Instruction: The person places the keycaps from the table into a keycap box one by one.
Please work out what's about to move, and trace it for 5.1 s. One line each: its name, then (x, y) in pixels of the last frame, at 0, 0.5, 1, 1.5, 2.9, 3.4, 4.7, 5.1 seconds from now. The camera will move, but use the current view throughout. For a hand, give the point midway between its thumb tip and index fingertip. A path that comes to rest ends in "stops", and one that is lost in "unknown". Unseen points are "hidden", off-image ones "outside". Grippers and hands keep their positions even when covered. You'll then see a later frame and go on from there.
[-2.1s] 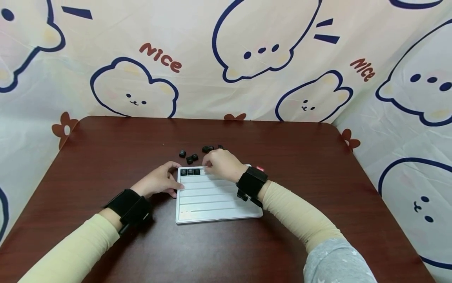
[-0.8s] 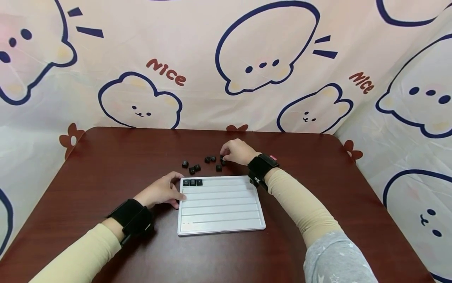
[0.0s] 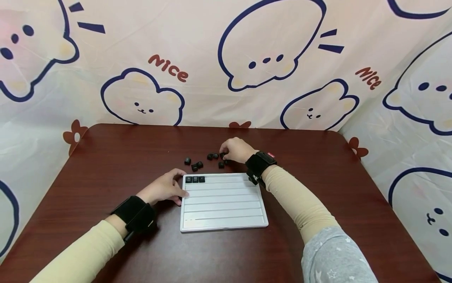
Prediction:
black keycap: (222, 155) (224, 155) (228, 154) (223, 161) (214, 173) (212, 176) (207, 178) (207, 178)
right hand: (229, 156) (231, 155) (233, 156) (230, 163) (220, 176) (218, 179) stops

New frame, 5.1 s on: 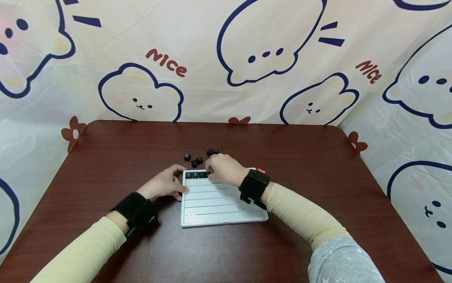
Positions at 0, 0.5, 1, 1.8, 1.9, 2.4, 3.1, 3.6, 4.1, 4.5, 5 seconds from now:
right hand: (216, 176) (216, 176) (217, 176) (237, 159) (237, 158) (229, 159) (228, 161) stops

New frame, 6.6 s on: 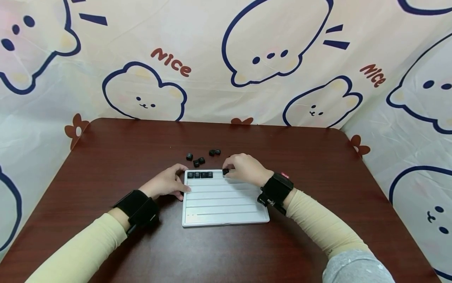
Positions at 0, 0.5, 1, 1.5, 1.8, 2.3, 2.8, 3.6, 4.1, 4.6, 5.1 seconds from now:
black keycap: (225, 171) (224, 171) (221, 173) (217, 174) stops
right hand: (232, 173) (231, 173) (228, 175) (223, 177) (223, 178) (223, 176) (223, 175) (223, 175) (223, 175) (228, 172) (240, 165)

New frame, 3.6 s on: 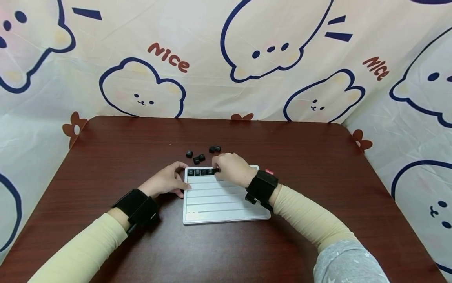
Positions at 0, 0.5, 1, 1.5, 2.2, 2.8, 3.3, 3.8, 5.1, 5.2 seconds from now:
right hand: (223, 173) (223, 173) (228, 169) (240, 162) (246, 154) (238, 154) (238, 156) (240, 154) (240, 158) (239, 159)

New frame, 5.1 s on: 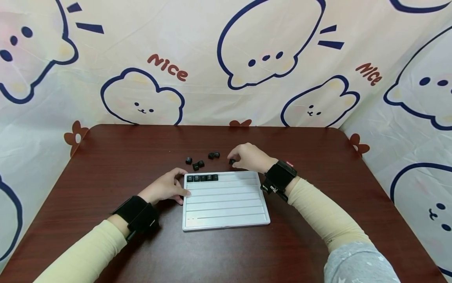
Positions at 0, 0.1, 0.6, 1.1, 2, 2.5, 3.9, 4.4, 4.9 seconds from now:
black keycap: (232, 162) (232, 163) (231, 166) (231, 169) (226, 174) (224, 175) stops
right hand: (238, 162) (238, 163) (237, 167) (237, 171) (233, 176) (231, 176) (229, 177) (230, 178) (231, 172)

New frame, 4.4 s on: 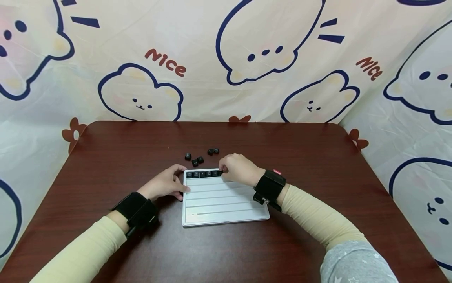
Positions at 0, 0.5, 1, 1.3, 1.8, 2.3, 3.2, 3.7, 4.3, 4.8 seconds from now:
right hand: (229, 174) (230, 169) (225, 150) (223, 149) (223, 149) (225, 152) (225, 152) (229, 153) (230, 154) (230, 157)

